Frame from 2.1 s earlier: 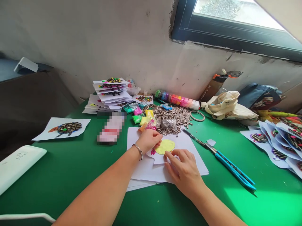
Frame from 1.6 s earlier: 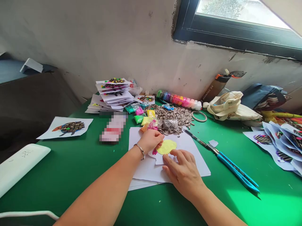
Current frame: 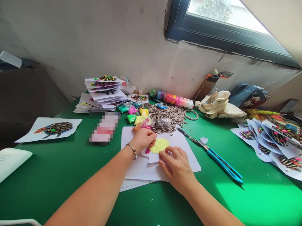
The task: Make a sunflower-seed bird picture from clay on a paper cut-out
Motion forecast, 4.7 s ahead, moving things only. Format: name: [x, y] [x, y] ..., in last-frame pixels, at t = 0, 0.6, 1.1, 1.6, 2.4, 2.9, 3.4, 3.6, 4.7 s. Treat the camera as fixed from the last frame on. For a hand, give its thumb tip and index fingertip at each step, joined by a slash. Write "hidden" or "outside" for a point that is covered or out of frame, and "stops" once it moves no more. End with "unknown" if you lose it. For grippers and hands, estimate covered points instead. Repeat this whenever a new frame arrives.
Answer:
right hand: [162, 160]/[160, 155] [163, 161]/[159, 156] [170, 164]/[164, 156] [166, 164]/[160, 157] [163, 155]/[164, 160] [166, 154]/[166, 161] [170, 152]/[169, 156] [169, 152]/[169, 156] [171, 159]/[166, 153]

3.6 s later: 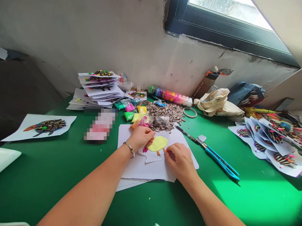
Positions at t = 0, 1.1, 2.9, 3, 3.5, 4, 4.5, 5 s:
white charging cable with yellow tag: hidden hidden hidden hidden hidden [30, 212] [65, 206] [91, 195]
right hand: [167, 150]/[167, 155] [169, 157]/[164, 152] unknown

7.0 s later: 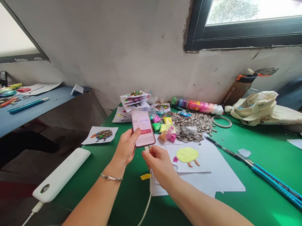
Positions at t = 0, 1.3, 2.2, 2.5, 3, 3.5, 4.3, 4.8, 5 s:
smartphone in a pink case: [143, 129] [137, 135] stops
white charging cable with yellow tag: [151, 193] [122, 173] stops
left hand: [143, 127]/[144, 127] [131, 131]/[129, 132] [184, 150]/[186, 146] [182, 149]/[185, 149] [185, 154]/[186, 152] [182, 151]/[186, 152] [178, 152]/[186, 152] [182, 151]/[186, 154] [186, 157]/[188, 153]
right hand: [144, 151]/[150, 158] [194, 163]/[188, 167] [204, 147]/[196, 147] [204, 153]/[195, 153] [193, 161]/[193, 165] [200, 166]/[191, 163] [198, 168]/[187, 164] [201, 162]/[194, 155] [199, 165]/[192, 160]

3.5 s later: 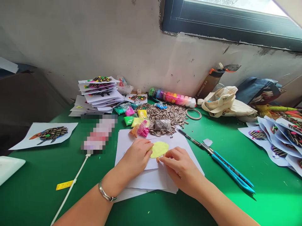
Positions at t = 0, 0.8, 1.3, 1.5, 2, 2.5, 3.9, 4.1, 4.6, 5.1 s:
left hand: [151, 149]/[156, 150] [146, 151]/[156, 149] [150, 149]/[155, 152] [154, 156]/[157, 151] [154, 161]/[158, 150] stops
right hand: [168, 163]/[158, 162] [165, 166]/[154, 163] [168, 159]/[162, 152] [166, 163]/[160, 157] [163, 167]/[158, 162] [162, 168]/[155, 159] [162, 168]/[158, 162] [162, 168]/[157, 163] [163, 168]/[156, 163] [163, 170]/[154, 162]

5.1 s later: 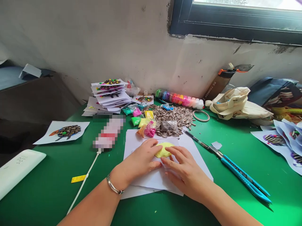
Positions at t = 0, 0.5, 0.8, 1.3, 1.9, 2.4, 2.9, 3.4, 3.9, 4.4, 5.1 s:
left hand: [161, 163]/[165, 154] [163, 165]/[165, 155] [162, 164]/[167, 151] [162, 163]/[166, 154] [163, 163]/[167, 153] [162, 163]/[167, 152] [162, 163]/[167, 153] [162, 163]/[167, 152] [163, 163]/[167, 152] [163, 163]/[167, 151] [164, 161]/[165, 145]
right hand: [170, 170]/[161, 162] [172, 168]/[166, 156] [182, 169]/[176, 157] [178, 172]/[172, 157] [180, 171]/[172, 164] [180, 172]/[172, 165] [179, 171]/[171, 166] [179, 172]/[171, 162] [176, 173]/[170, 160] [176, 171]/[170, 157] [173, 171]/[169, 157]

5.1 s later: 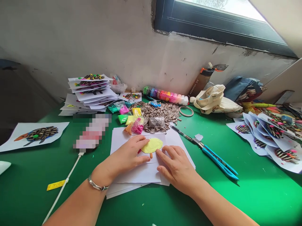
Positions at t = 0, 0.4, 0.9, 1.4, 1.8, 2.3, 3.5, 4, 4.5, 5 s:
left hand: [150, 157]/[152, 142] [145, 143]/[149, 139] [144, 139]/[148, 137] [145, 139]/[148, 137] [145, 140]/[149, 138] [144, 142]/[148, 138] [149, 160]/[153, 141] [148, 159]/[153, 142] stops
right hand: [160, 166]/[156, 152] [160, 166]/[156, 153] [154, 169]/[149, 154] [155, 169]/[150, 157] [156, 167]/[151, 156] [153, 168]/[149, 157] [155, 167]/[151, 157] [156, 168]/[151, 158] [155, 169]/[151, 159] [157, 166]/[152, 156]

